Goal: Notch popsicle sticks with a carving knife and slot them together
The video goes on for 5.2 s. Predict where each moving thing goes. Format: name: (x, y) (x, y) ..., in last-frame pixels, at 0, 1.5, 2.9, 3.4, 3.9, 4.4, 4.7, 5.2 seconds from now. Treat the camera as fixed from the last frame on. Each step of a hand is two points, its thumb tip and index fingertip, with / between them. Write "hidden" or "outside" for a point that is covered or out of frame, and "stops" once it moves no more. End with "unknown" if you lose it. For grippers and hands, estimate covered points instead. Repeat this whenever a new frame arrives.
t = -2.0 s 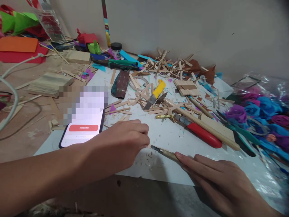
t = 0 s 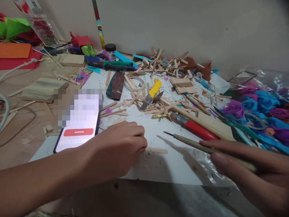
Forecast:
carving knife with olive wooden handle: (205, 149) (188, 146) hidden (174, 149) (193, 152) (185, 155) (181, 155) (177, 156)
notched popsicle stick: (153, 150) (149, 152) (150, 145) (153, 147) (153, 145) (149, 143) stops
left hand: (150, 148)/(146, 160) (148, 155)/(143, 165) (148, 145)/(144, 156) (155, 165)/(150, 175) (143, 144)/(153, 148) (149, 139)/(147, 151) (148, 141)/(146, 153) (144, 140)/(143, 155)
right hand: (222, 154)/(212, 147) (164, 149)/(164, 160) unknown

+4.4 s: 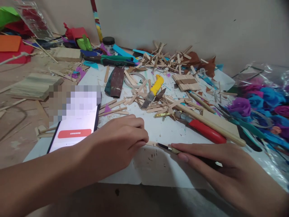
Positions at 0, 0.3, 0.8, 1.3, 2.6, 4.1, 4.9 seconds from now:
carving knife with olive wooden handle: (192, 157) (187, 157) (183, 158) (182, 158) (181, 157) (215, 147) (201, 145)
notched popsicle stick: (152, 144) (151, 144) (150, 144) (151, 143) (150, 143) (159, 155) (153, 154)
left hand: (152, 140)/(150, 153) (151, 142)/(149, 155) (146, 142)/(146, 158) (146, 140)/(146, 156) (142, 145)/(143, 158) (148, 149)/(156, 165) (146, 151)/(154, 169)
right hand: (185, 159)/(174, 153) (183, 158)/(170, 152) (180, 159)/(168, 158) (185, 159)/(167, 153) (181, 157)/(166, 152) (179, 149)/(184, 154) (172, 154)/(169, 160)

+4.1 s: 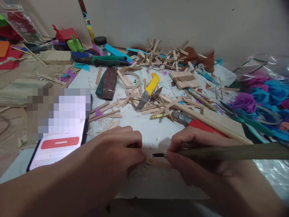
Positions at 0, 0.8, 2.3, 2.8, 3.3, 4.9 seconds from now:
carving knife with olive wooden handle: (217, 153) (200, 150) (195, 144) (227, 158) (208, 161) (169, 174)
notched popsicle stick: (154, 162) (148, 161) (150, 158) (151, 155) (150, 156) hidden
left hand: (142, 155)/(151, 173) (140, 157)/(149, 178) (140, 159)/(144, 180) (143, 156)/(147, 172) (151, 156)/(146, 173) (149, 168)/(145, 180)
right hand: (175, 155)/(181, 162) (168, 161)/(165, 168) (170, 158)/(172, 162) (194, 156)/(191, 153) (177, 158)/(177, 159) (180, 178)/(162, 174)

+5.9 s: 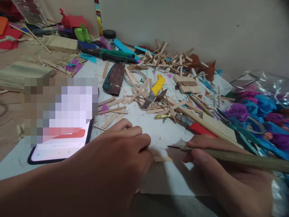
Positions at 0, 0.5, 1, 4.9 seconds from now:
carving knife with olive wooden handle: (226, 157) (220, 163) (214, 168) hidden
notched popsicle stick: (158, 159) (157, 156) (159, 145) hidden
left hand: (152, 169)/(150, 179) (156, 157)/(147, 173) (155, 162)/(153, 173) (143, 164)/(146, 175)
right hand: (199, 149)/(197, 148) (195, 154)/(190, 150) (188, 159)/(180, 151) unknown

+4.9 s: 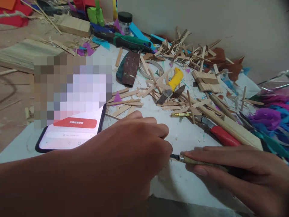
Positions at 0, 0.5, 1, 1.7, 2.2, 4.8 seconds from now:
carving knife with olive wooden handle: hidden (227, 179) (223, 177) (213, 180) (213, 183) hidden
notched popsicle stick: hidden (168, 155) (165, 153) (163, 151) (162, 151) (169, 155)
left hand: (156, 163)/(161, 178) (167, 153)/(164, 172) (164, 152)/(165, 171) (161, 156)/(156, 176) (160, 154)/(153, 175) (155, 153)/(164, 165)

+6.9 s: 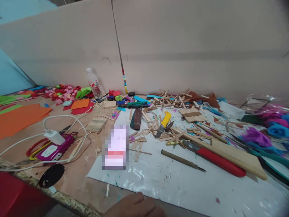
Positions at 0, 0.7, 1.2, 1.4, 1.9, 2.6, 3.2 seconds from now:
notched popsicle stick: hidden (154, 202) (136, 143) (164, 154) (173, 148) (158, 190) (179, 148)
notched popsicle stick: hidden hidden (147, 148) (164, 146) (177, 135) (185, 150) hidden

